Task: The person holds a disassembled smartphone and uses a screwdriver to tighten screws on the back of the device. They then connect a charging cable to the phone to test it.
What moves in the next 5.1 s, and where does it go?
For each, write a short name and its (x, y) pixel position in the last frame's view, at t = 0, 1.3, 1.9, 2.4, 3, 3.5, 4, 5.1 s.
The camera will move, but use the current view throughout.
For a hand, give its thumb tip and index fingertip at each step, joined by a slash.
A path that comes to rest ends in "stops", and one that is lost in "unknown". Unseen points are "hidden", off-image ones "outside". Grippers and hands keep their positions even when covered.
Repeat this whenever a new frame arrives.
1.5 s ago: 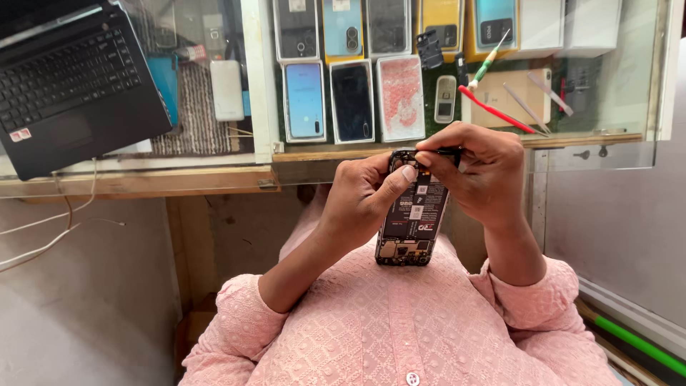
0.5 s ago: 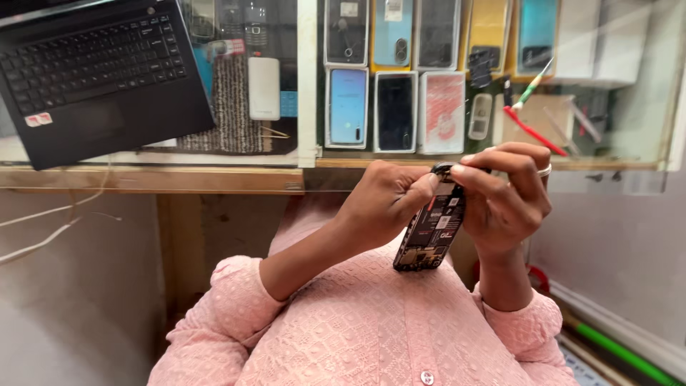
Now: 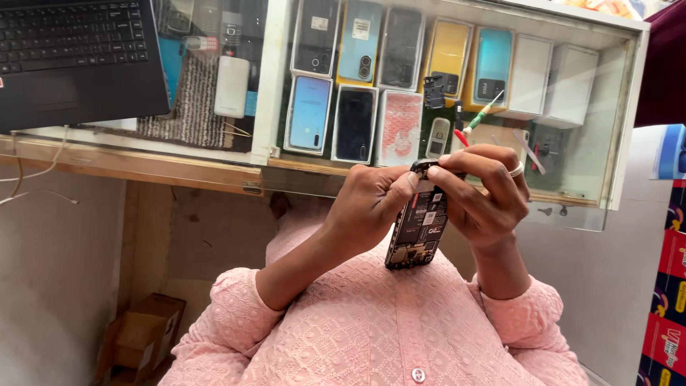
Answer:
left hand: (413, 174)/(422, 186) (405, 175)/(402, 192) (407, 179)/(399, 201) (412, 187)/(394, 199) (415, 192)/(409, 199) (415, 198)/(411, 201) (416, 201)/(409, 204) (403, 217)/(400, 222)
right hand: (431, 172)/(432, 167) (418, 181)/(428, 160) (421, 181)/(426, 169) (421, 182)/(427, 172) (418, 188)/(431, 177) (416, 191)/(430, 181) (414, 194)/(428, 183) (409, 215)/(423, 203)

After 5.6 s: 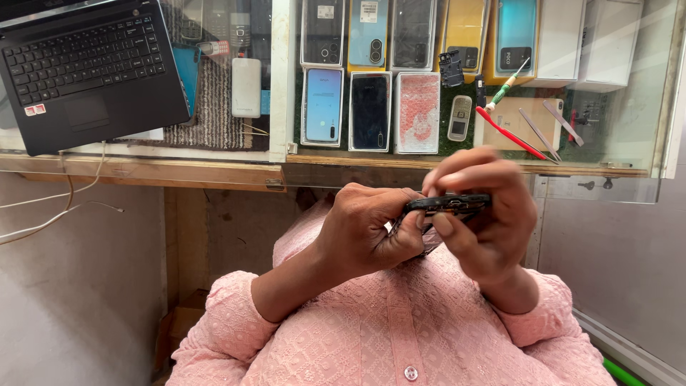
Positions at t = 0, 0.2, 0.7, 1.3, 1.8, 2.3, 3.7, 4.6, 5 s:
disassembled smartphone: (432, 222) (430, 223) (429, 222) (432, 220) (432, 217) (434, 221) (426, 224) (346, 190) (334, 190)
left hand: (417, 212)/(425, 213) (416, 216)/(425, 212) (418, 219)/(430, 210) (425, 222)/(436, 210) (425, 220)/(434, 206) (426, 223)/(435, 212) (411, 196)/(409, 215) (312, 152)/(319, 164) (299, 150)/(308, 158)
right hand: (436, 213)/(452, 186) (423, 222)/(439, 214) (422, 220)/(434, 217) (428, 218)/(438, 219) (427, 216)/(439, 215) (442, 227)/(483, 207) (452, 201)/(452, 174) (461, 127)/(461, 118) (473, 98)/(489, 92)

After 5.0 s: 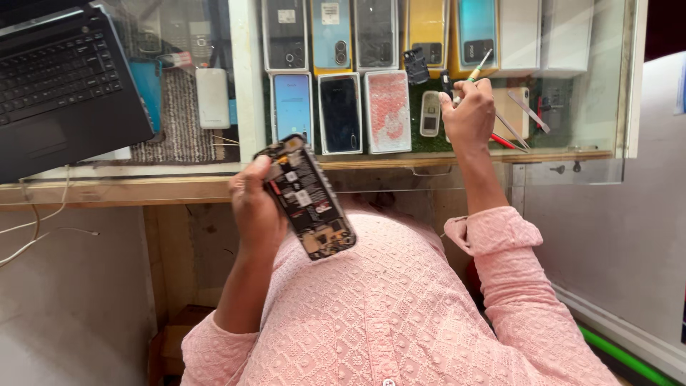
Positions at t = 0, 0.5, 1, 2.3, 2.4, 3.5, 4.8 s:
disassembled smartphone: (307, 198) (329, 196) (350, 196) (363, 238) (364, 241) (367, 249) (371, 234)
narrow black plastic phone cover piece: (446, 84) (452, 66) (447, 140) (346, 190) (348, 196) (365, 210) (367, 185)
left hand: (266, 161)/(277, 168) (292, 155)/(309, 161) (319, 145)/(338, 160) (349, 191)/(363, 204) (350, 194)/(365, 205) (362, 206)/(375, 211) (353, 188)/(362, 200)
right hand: (441, 94)/(456, 87) (452, 71)/(461, 73) (441, 144)/(446, 133) (379, 181)/(383, 171) (380, 185)/(387, 173) (385, 203)/(381, 188) (370, 180)/(381, 179)

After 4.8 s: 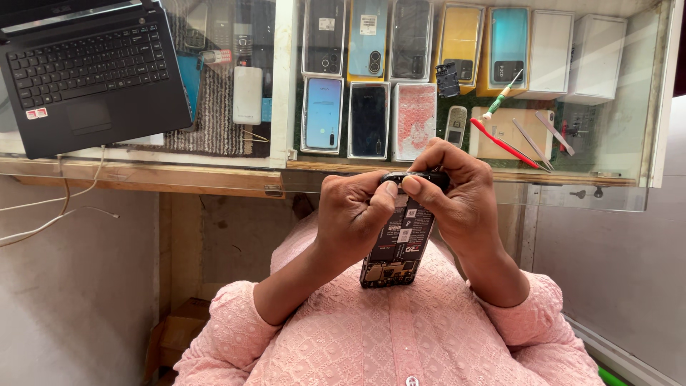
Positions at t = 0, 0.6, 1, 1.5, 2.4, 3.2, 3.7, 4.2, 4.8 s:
disassembled smartphone: (402, 232) (399, 213) (387, 208) (324, 198) (350, 206) (361, 213) (365, 214) (368, 213) (364, 206)
narrow black plastic phone cover piece: (413, 178) (406, 160) (384, 150) (302, 147) (334, 156) (354, 162) (360, 163) (364, 163) (361, 150)
left hand: (390, 185)/(395, 198) (379, 160)/(392, 182) (391, 146)/(415, 124) (288, 143)/(319, 125) (334, 161)/(365, 141) (356, 169)/(382, 134) (364, 170)/(393, 135) (365, 168)/(394, 132) (351, 153)/(391, 133)
right hand: (406, 179)/(415, 180) (435, 160)/(429, 155) (411, 153)/(400, 154) (460, 133)/(460, 130) (437, 120)/(440, 120) (389, 157)/(388, 154) (391, 158)/(394, 152) (399, 157)/(399, 155) (413, 143)/(404, 144)

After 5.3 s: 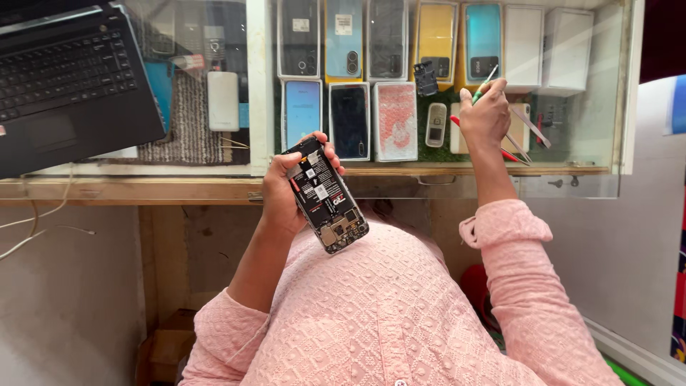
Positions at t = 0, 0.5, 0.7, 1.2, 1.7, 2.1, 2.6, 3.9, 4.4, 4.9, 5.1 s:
disassembled smartphone: (325, 196) (322, 187) (323, 187) (328, 190) (334, 189) (335, 189) (333, 188) (333, 186) (332, 186) (328, 183) (333, 178)
green precision screwdriver: (480, 91) (442, 116) (386, 153) (367, 154) (371, 147) (374, 148) (377, 151) (378, 149) (374, 146) (424, 122) (408, 123)
narrow black plastic phone cover piece: (305, 148) (300, 143) (304, 142) (313, 148) hidden hidden hidden hidden hidden (323, 147) (327, 136)
left hand: (299, 155)/(323, 137) (298, 152)/(319, 133) (306, 152)/(325, 131) (317, 158)/(334, 137) (337, 151)/(352, 145) (340, 146)/(353, 147) (341, 148)/(355, 148) (341, 146)/(356, 149) (341, 145)/(357, 148) (329, 143)/(350, 136) (323, 138)/(350, 124)
right hand: (461, 81)/(489, 80) (442, 117)/(437, 107) (380, 155)/(381, 142) (369, 153)/(370, 142) (364, 149)/(370, 139) (369, 141)/(379, 145) (370, 143)/(375, 150) (366, 152)/(370, 143) (363, 151)/(372, 143) (417, 122)/(415, 113) (394, 121)/(401, 112)

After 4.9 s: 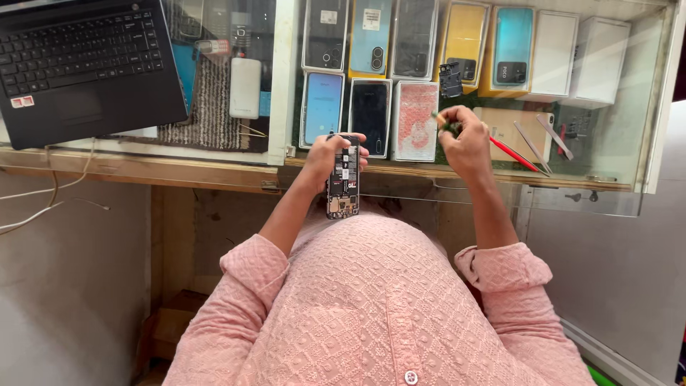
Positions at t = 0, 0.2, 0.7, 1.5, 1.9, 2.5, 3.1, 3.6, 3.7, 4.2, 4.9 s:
disassembled smartphone: (343, 178) (349, 173) (364, 188) (369, 193) (368, 195) (365, 196) (355, 184) stops
green precision screwdriver: (447, 124) (431, 124) (414, 119) (388, 138) (397, 137) (401, 128) (406, 172) (405, 171) (404, 168) (398, 156) (392, 152)
narrow black plastic phone cover piece: (342, 142) (347, 131) (370, 144) (376, 150) (375, 152) (372, 152) hidden hidden hidden hidden hidden
left hand: (348, 138)/(370, 132) (343, 132)/(371, 120) (356, 152)/(390, 149) (369, 158)/(393, 169) (369, 163)/(394, 162) (379, 153)/(392, 163) (369, 147)/(377, 152) (370, 148)/(370, 132) (369, 147)/(368, 131) (368, 146)/(371, 160) (369, 144)/(373, 157)
right hand: (438, 123)/(438, 114) (415, 121)/(423, 112) (408, 113)/(415, 111) (380, 144)/(384, 139) (380, 147)/(379, 144) (391, 139)/(386, 135) (401, 175)/(408, 163) (399, 173)/(403, 160) (400, 171)/(404, 159) (387, 157)/(397, 153) (382, 148)/(392, 149)

